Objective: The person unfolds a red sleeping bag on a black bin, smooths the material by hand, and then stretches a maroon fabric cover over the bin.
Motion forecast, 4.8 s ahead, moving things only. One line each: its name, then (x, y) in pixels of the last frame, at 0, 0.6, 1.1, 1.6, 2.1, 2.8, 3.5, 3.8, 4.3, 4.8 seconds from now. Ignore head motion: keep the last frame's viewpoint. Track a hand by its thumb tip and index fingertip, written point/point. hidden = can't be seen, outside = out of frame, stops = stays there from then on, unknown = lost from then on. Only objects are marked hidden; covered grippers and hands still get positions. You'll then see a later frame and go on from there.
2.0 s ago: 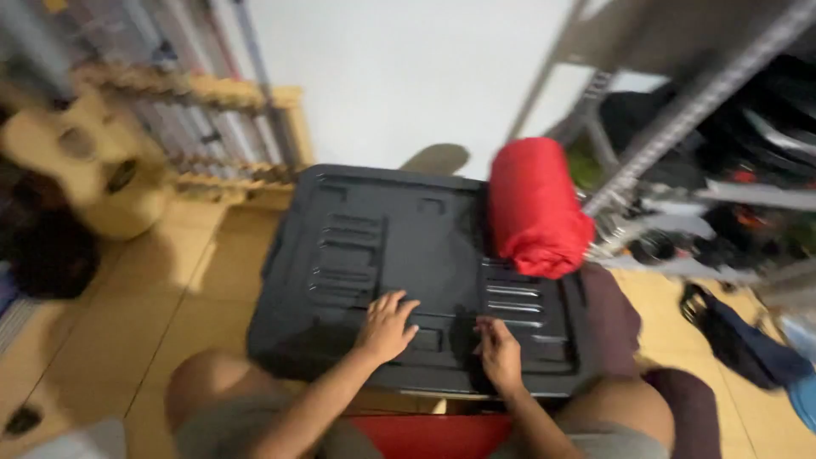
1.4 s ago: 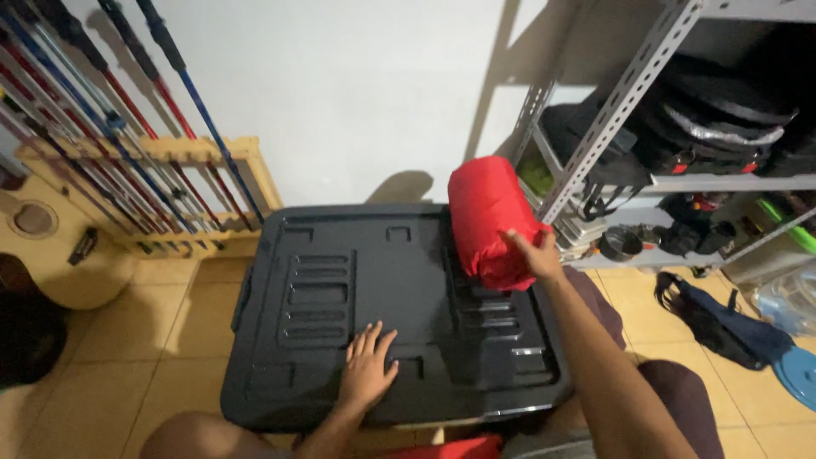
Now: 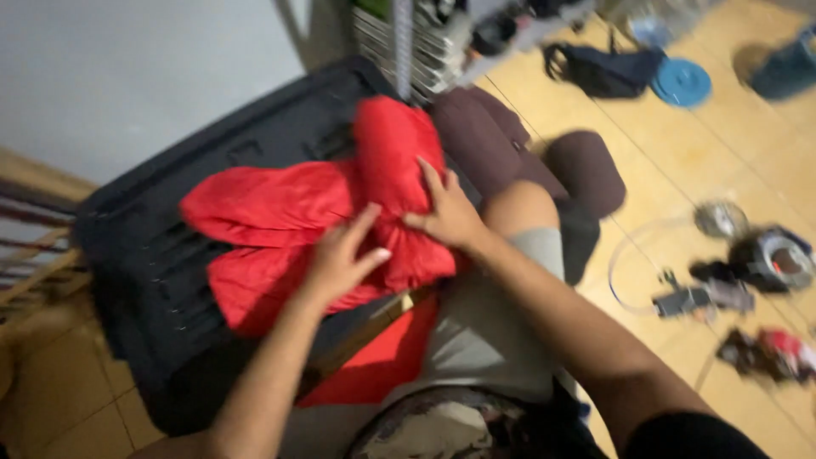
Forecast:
red sleeping bag: (342, 217) (344, 220) (321, 230) (295, 253) (273, 266) (252, 278) (287, 263) (292, 265) (307, 271) (277, 235)
left hand: (385, 254)/(376, 207) (353, 245)/(340, 212) (315, 269)/(306, 240) (296, 300)/(277, 261) (236, 318)/(212, 298) (228, 335)/(211, 293) (208, 360)/(192, 327) (62, 386)/(58, 336) (100, 380)/(124, 360) outside
right hand: (403, 220)/(420, 158) (381, 253)/(384, 174) (396, 214)/(397, 145) (354, 265)/(342, 199) (392, 227)/(371, 171) (371, 228)/(359, 197) (440, 195)/(433, 182) (426, 190)/(395, 151) (438, 168)/(411, 162) (353, 22)/(348, 21)

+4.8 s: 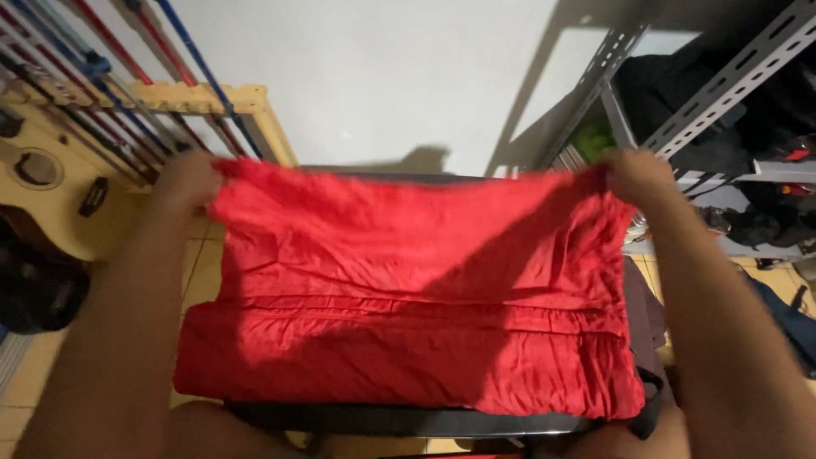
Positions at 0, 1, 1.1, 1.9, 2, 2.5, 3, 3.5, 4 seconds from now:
red sleeping bag: (416, 293) (413, 292) (415, 296) (412, 272) (412, 259) (415, 245) (409, 253) (410, 251) (413, 293)
left hand: (213, 181)/(222, 181) (308, 354)/(285, 308) (305, 371)/(281, 319) (311, 355)/(291, 295) (314, 336)/(295, 281) (321, 299)/(301, 253) (323, 317)/(298, 267) (322, 316)/(293, 268) (248, 396)/(261, 364)
right hand: (608, 173)/(598, 167) (530, 355)/(540, 311) (535, 376)/(546, 320) (526, 380)/(541, 309) (526, 363)/(535, 294) (520, 330)/(532, 270) (516, 338)/(531, 277) (519, 339)/(533, 281) (579, 387)/(566, 363)

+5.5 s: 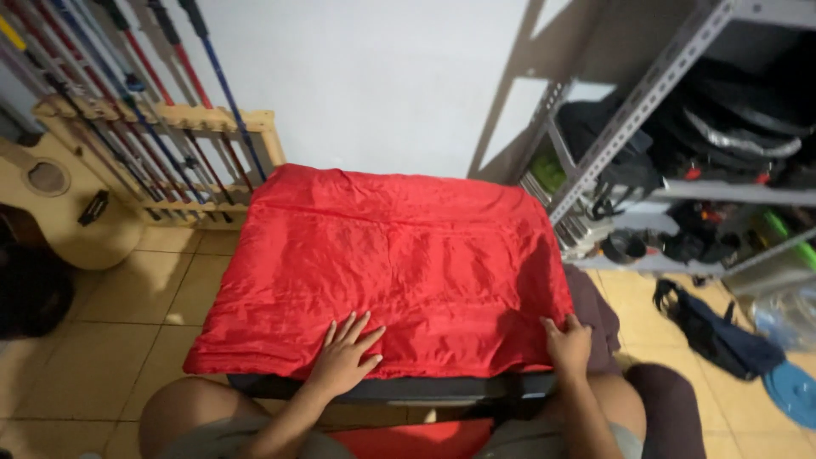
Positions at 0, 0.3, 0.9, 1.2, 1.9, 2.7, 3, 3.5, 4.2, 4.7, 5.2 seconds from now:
red sleeping bag: (389, 274) (385, 277) (394, 280) (396, 278) (429, 278) (433, 283) (422, 283) (415, 277) stops
left hand: (381, 357)/(385, 328) (352, 325)/(361, 318) (325, 326)/(319, 286) (249, 315)/(233, 286) (372, 344)/(370, 319) (381, 271)/(387, 243) (265, 266)/(223, 244) (305, 320)/(281, 289) (365, 410)/(378, 348) (307, 328)/(330, 293) (314, 351)/(332, 325)
right hand: (545, 319)/(558, 331) (443, 296)/(448, 273) (411, 352)/(412, 318) (456, 384)/(454, 342) (524, 337)/(521, 321) (474, 371)/(476, 335) (474, 371)/(469, 333) (472, 372)/(462, 333) (461, 367)/(447, 333) (517, 336)/(502, 299) (483, 353)/(474, 321)

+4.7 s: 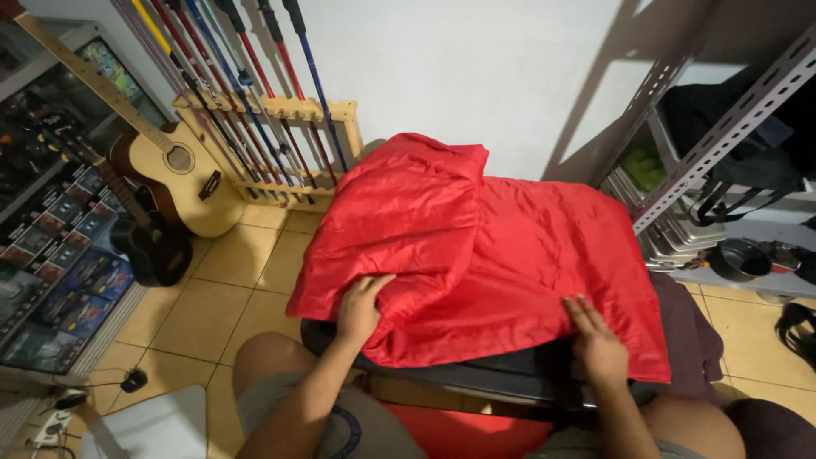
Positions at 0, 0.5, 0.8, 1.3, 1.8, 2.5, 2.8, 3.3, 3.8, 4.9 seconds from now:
red sleeping bag: (474, 261) (473, 264) (481, 265) (479, 269) (477, 270) (472, 267) (470, 277) (463, 280) (468, 280) (463, 261)
left hand: (369, 304)/(392, 274) (373, 326)/(392, 304) (308, 290)/(308, 270) (351, 307)/(369, 284) (351, 309)/(370, 281) (348, 317)/(370, 298) (350, 341)/(371, 336) (381, 271)/(370, 240) (318, 254)/(306, 264) (356, 308)/(336, 260)
right hand: (583, 341)/(569, 299) (543, 353)/(536, 319) (575, 342)/(568, 313) (538, 354)/(519, 324) (543, 359)/(525, 315) (538, 362)/(530, 325) (533, 370)/(521, 338) (520, 336)/(518, 305) (523, 341)/(530, 307) (479, 322)/(482, 292)

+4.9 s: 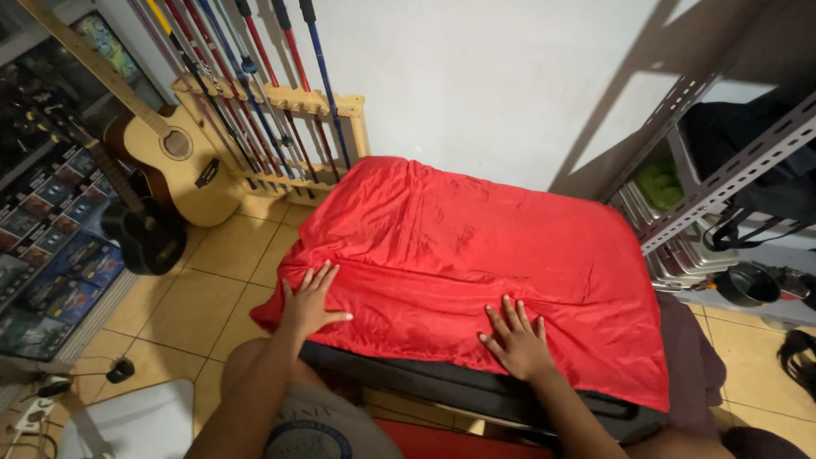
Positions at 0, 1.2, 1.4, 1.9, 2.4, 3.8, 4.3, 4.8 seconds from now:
red sleeping bag: (469, 274) (479, 274) (478, 273) (485, 270) (450, 262) (425, 258) stops
left hand: (354, 318)/(336, 266) (348, 325)/(355, 276) (350, 317)/(375, 288) (303, 263)/(291, 263) (386, 350)/(408, 314) (445, 345)/(470, 334) (487, 362)/(488, 331) (480, 375)/(491, 333)
right hand: (482, 339)/(487, 306) (556, 370)/(548, 332) (549, 374)/(538, 331) (556, 373)/(546, 334) (531, 370)/(525, 335) (524, 362)/(535, 343) (509, 369)/(521, 342) (489, 377)/(487, 361)

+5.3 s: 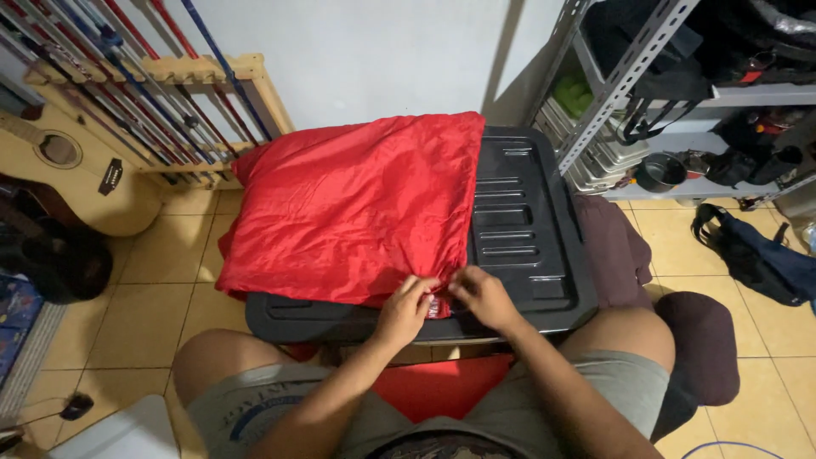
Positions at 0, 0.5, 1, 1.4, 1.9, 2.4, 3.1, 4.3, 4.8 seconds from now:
left hand: (433, 297)/(438, 283) (428, 303)/(439, 288) (437, 296)/(441, 281) (433, 296)/(438, 294) (446, 306)/(449, 305) (457, 333)/(455, 329) (442, 301)/(437, 273) (444, 307)/(439, 296) (448, 312)/(444, 300)
right hand: (449, 288)/(450, 280) (452, 286)/(449, 285) (446, 292)/(445, 291) (442, 293)/(444, 295) (469, 273)/(467, 282) (481, 264)/(479, 272) (453, 288)/(455, 290) (452, 312)/(452, 309) (449, 306)/(445, 309)

